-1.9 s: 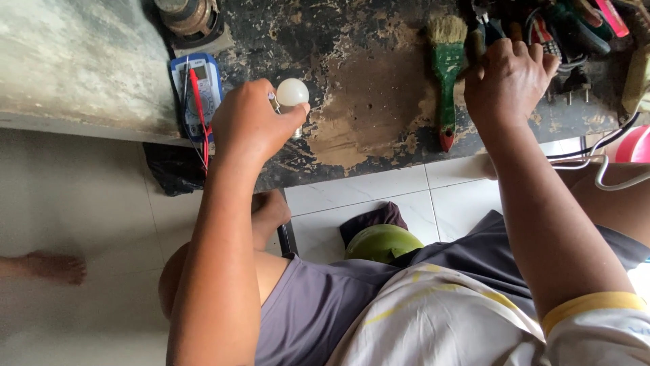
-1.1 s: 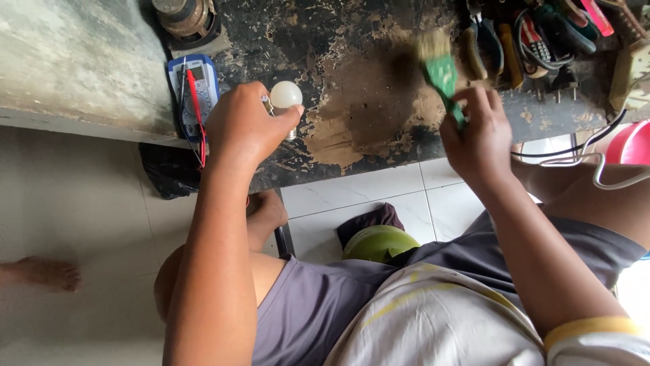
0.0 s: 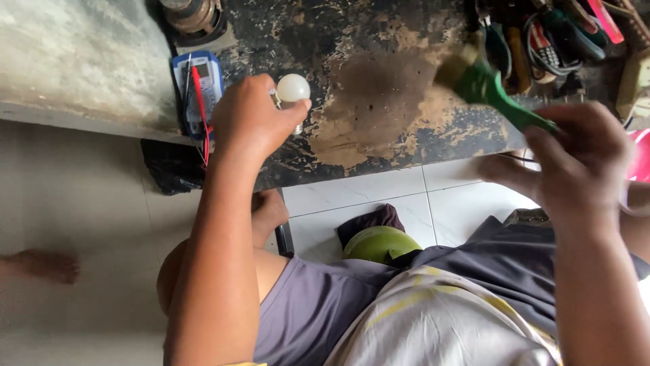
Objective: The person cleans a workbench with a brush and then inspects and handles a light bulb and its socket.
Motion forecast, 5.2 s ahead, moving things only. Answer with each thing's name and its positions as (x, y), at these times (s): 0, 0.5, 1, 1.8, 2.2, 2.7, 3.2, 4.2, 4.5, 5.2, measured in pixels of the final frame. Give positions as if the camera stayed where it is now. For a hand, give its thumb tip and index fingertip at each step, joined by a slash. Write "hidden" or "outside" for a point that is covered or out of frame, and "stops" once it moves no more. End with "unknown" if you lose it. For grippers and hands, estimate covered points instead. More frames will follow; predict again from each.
green-handled paintbrush: (487, 88) (411, 116) (405, 102) (504, 40) (392, 87) (322, 127) (295, 128) outside outside outside
white light bulb: (294, 93) (296, 97) (288, 89) (287, 80) (267, 76) (251, 60) (234, 56) (217, 66) (242, 59) (252, 61)
small socket part with wires: (276, 99) (280, 101) (272, 95) (268, 87) (246, 84) (230, 69) (216, 69) (197, 80) (222, 72) (234, 73)
left hand: (308, 104)/(278, 108) (310, 108)/(282, 110) (302, 99)/(274, 105) (302, 89)/(275, 96) (282, 84)/(254, 91) (267, 71)/(237, 81) (253, 64)/(224, 72) (236, 73)/(210, 90) (257, 69)/(231, 82) (264, 71)/(239, 79)
right hand: (526, 128)/(538, 119) (432, 126)/(435, 115) (428, 95)/(426, 98) (517, 40)/(513, 38) (411, 77)/(406, 72) (338, 124)/(323, 108) (324, 115)/(307, 116) outside outside outside

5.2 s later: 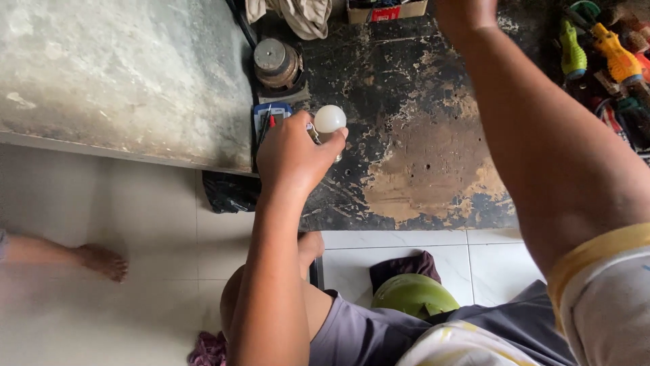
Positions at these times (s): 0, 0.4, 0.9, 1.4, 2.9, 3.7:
green-handled paintbrush: (431, 35) (405, 28) (359, 75) (564, 41) (507, 132) (507, 132)
white light bulb: (330, 122) (332, 125) (336, 126) (331, 129) (344, 149) (343, 148)
small socket part with wires: (313, 130) (314, 134) (317, 132) (314, 136) (325, 151) (324, 151)
pliers with dark handles: (554, 122) (554, 122) (554, 122) (554, 122) (547, 111) (602, 79)
left hand: (341, 133)/(314, 133) (344, 134)/(320, 142) (348, 136)/(321, 141) (344, 140)/(317, 145) (355, 162)/(326, 156) (355, 157)/(327, 158)
right hand: outside/(478, 10) (417, 45)/(414, 39) (376, 83)/(372, 74) (570, 58)/(575, 46) (534, 144)/(546, 140) (584, 118)/(601, 132)

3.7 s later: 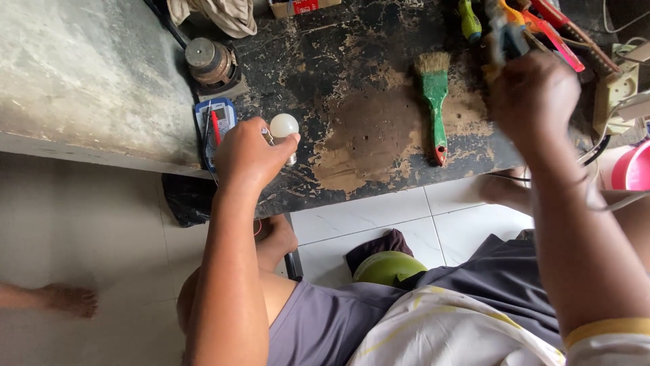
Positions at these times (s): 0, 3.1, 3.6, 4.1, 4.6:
green-handled paintbrush: (435, 98) hidden (458, 81) stops
white light bulb: (284, 130) (275, 120) (305, 129) (344, 140) (351, 135)
small socket part with wires: (267, 135) (261, 130) (289, 133) (330, 140) (340, 133)
pliers with dark handles: (505, 39) hidden (537, 14) stops
left hand: (296, 136)/(272, 143) (290, 131)/(266, 141) (318, 139)/(296, 144) (354, 148)/(334, 144) (345, 119)/(344, 124)

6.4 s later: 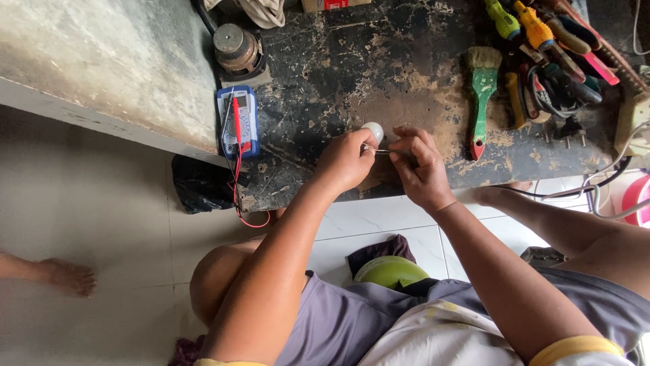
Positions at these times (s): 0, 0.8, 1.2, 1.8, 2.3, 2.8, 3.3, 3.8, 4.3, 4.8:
left hand: (370, 151)/(375, 153) (368, 153)/(372, 161) (370, 156)/(374, 162) (369, 155)/(372, 161) (370, 157)/(373, 162) (363, 150)/(367, 153) (367, 141)/(367, 141) (362, 138)/(361, 137) (367, 150)/(366, 149) (372, 154)/(372, 149)

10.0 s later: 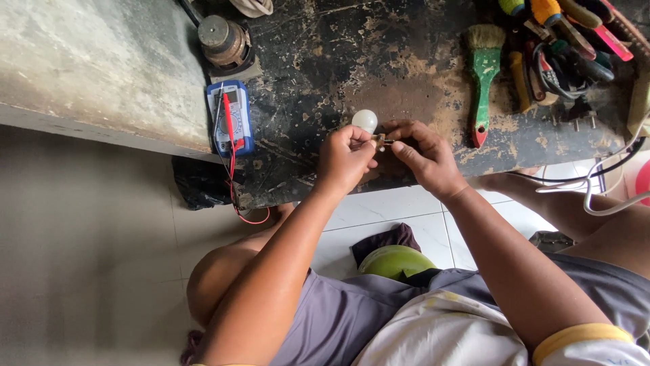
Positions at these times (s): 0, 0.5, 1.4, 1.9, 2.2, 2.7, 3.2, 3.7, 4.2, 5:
small socket part with wires: (380, 141) (326, 136) (317, 139) (318, 139) (318, 140) (319, 137) hidden hidden hidden hidden
left hand: (372, 144)/(373, 141) (316, 137)/(316, 138) (305, 143)/(304, 133) (303, 144)/(307, 144) (304, 142)/(307, 144) (310, 134)/(312, 131) (355, 114)/(355, 103) (374, 130)/(365, 113) (378, 121)/(364, 114) (371, 120)/(362, 115)
right hand: (388, 144)/(386, 141) (389, 148)/(389, 139) (388, 149)/(387, 142) (388, 150)/(385, 143) (388, 149)/(386, 143) (388, 150)/(386, 144) (386, 152)/(384, 147) (384, 153)/(382, 147) (373, 156)/(382, 149) (377, 151)/(388, 146)

